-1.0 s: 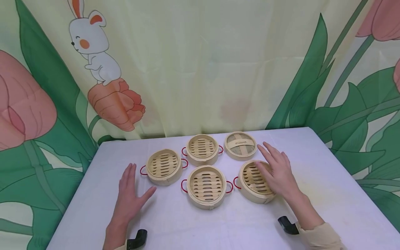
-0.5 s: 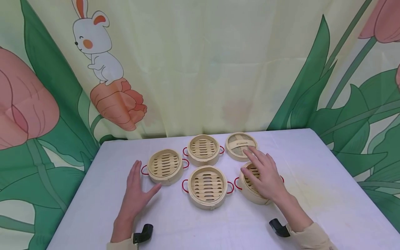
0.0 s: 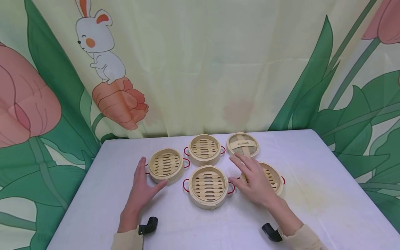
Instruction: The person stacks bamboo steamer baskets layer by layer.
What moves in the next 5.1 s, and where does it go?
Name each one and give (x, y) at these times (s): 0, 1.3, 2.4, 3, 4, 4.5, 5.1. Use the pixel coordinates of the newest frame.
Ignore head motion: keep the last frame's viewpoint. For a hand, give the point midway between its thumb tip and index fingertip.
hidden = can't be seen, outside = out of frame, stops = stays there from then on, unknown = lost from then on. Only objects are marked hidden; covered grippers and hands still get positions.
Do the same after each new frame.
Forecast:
bamboo steamer basket with red handles: (208, 187) (207, 187) (206, 184) (197, 167) (171, 151) (163, 154) (162, 158)
right hand: (232, 169) (213, 200) (216, 201) (207, 185) (180, 166) (171, 167) (169, 170)

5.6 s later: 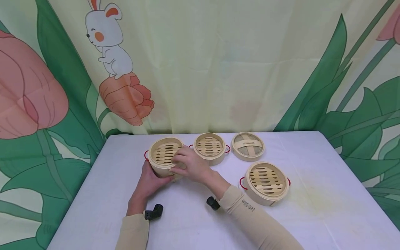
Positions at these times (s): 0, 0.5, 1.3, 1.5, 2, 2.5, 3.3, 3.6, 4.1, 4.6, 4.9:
right hand: (173, 168) (177, 161) (202, 148) (206, 147) (210, 150) (212, 156) (214, 160) (214, 160) (213, 157) (212, 155) (212, 152)

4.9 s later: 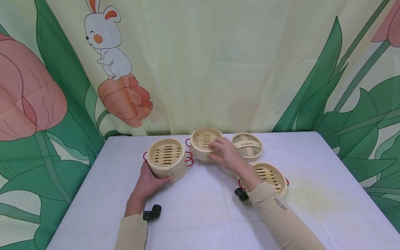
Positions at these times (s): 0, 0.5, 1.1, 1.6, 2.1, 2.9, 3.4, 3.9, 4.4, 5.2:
bamboo steamer basket with red handles: (206, 142) (206, 138) (202, 132) (190, 130) (177, 132) (163, 143) stops
right hand: (211, 153) (210, 148) (205, 143) (195, 142) (181, 145) (168, 157) (167, 161) (167, 161) (170, 155) (195, 155)

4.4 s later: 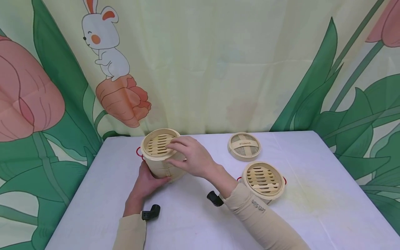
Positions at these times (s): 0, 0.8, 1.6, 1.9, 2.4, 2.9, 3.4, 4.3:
right hand: (169, 155) (194, 155) (231, 162) (242, 165) (254, 169) (268, 178) (270, 191) (275, 200)

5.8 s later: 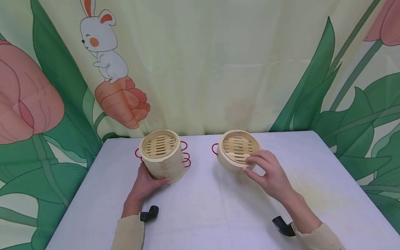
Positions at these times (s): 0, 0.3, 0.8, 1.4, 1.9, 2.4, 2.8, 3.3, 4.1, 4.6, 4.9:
bamboo steamer basket with red handles: (239, 150) (227, 141) (207, 128) (185, 123) (171, 126) (162, 130) (158, 134) stops
right hand: (248, 168) (234, 158) (212, 143) (188, 137) (171, 139) (162, 143) (158, 146) (156, 149) (166, 144) (194, 140) (207, 140)

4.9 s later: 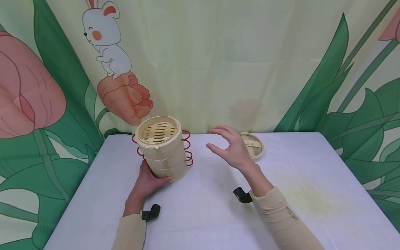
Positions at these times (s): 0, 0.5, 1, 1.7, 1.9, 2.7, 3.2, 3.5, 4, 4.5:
round bamboo steamer lid: (248, 147) (248, 147) (248, 147) (248, 147) (246, 147) (246, 147) (245, 147) (245, 144) (238, 139) (226, 130)
right hand: (211, 140) (231, 140) (245, 141) (247, 144) (248, 145) (248, 146) (248, 145) (248, 142) (241, 137) (230, 128)

